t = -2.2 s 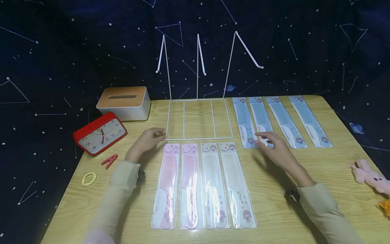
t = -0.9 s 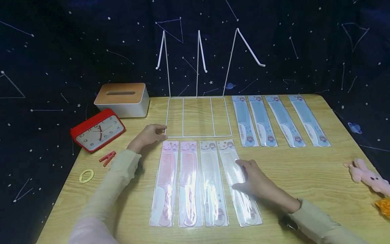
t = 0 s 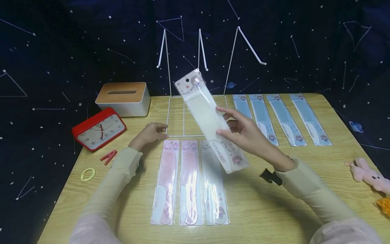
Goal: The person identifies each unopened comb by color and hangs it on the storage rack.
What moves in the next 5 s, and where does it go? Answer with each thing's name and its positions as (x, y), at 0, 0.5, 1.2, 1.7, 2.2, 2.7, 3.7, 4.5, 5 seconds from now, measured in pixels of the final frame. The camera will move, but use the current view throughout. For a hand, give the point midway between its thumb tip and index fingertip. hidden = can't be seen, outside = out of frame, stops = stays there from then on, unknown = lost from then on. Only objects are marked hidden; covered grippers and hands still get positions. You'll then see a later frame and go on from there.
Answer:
white packaged comb: (210, 119) (188, 104) (173, 84) (166, 77) stops
white packaged comb: (214, 180) (214, 180) (214, 180) (214, 180) (214, 180) (214, 180) (226, 173) (199, 116) (187, 102)
right hand: (221, 121) (197, 104) (184, 89) (189, 96) (207, 134) (213, 168) (224, 166) (211, 120) (198, 106)

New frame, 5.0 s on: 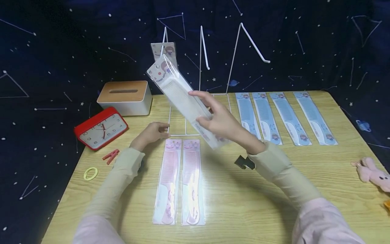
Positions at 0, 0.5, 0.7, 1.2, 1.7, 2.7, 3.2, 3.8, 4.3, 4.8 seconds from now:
white packaged comb: (188, 102) (180, 98) (175, 94) (169, 83) stops
pink packaged comb: (192, 180) (192, 180) (192, 180) (192, 180) (192, 180) (193, 180) (215, 180) (222, 179) (219, 139) (216, 115)
right hand: (199, 106) (192, 100) (187, 98) (187, 95) (196, 115) (193, 168) (208, 173) (216, 168) (224, 134) (222, 111)

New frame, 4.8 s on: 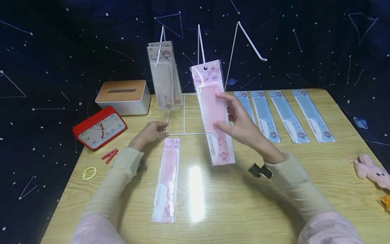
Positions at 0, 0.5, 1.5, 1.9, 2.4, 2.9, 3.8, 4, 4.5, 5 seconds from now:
pink packaged comb: (213, 113) (208, 96) (203, 52) stops
pink packaged comb: (168, 178) (168, 178) (168, 178) (168, 178) (168, 177) (188, 175) (197, 169) (198, 172) (203, 134) (211, 114)
right hand: (220, 110) (214, 92) (208, 104) (184, 150) (174, 169) (187, 168) (196, 165) (199, 166) (213, 136) (221, 117)

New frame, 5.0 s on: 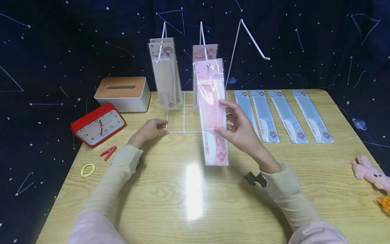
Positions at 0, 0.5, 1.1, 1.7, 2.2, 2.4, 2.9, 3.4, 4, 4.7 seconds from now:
pink packaged comb: (211, 113) (205, 97) (201, 88) stops
blue packaged comb: (312, 115) (312, 115) (312, 115) (312, 115) (312, 115) (313, 115) (311, 116) (313, 117) (321, 114) (300, 100)
right hand: (222, 117) (213, 102) (212, 103) (250, 105) (303, 108) (312, 112) (314, 120) (315, 120) (323, 118) (299, 115)

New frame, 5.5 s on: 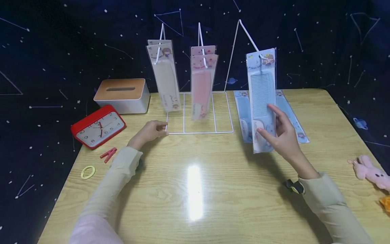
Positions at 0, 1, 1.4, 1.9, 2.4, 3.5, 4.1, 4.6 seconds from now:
blue packaged comb: (263, 102) (238, 71) stops
blue packaged comb: (289, 114) (289, 114) (289, 114) (287, 116) (290, 117) (291, 98) (265, 105) (253, 93)
right hand: (267, 117) (252, 89) (276, 99) (291, 116) (292, 119) (289, 114) (267, 119) (256, 100)

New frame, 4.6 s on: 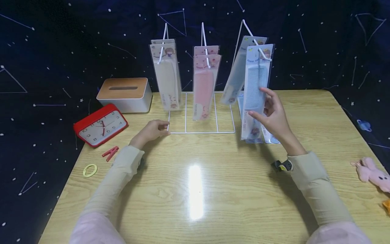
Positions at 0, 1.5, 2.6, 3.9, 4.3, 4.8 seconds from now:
blue packaged comb: (256, 94) (244, 79) stops
blue packaged comb: (270, 135) (266, 116) (278, 113) (270, 108) (260, 98) (253, 84)
right hand: (259, 100) (267, 115) (282, 114) (273, 122) (264, 112) (256, 100)

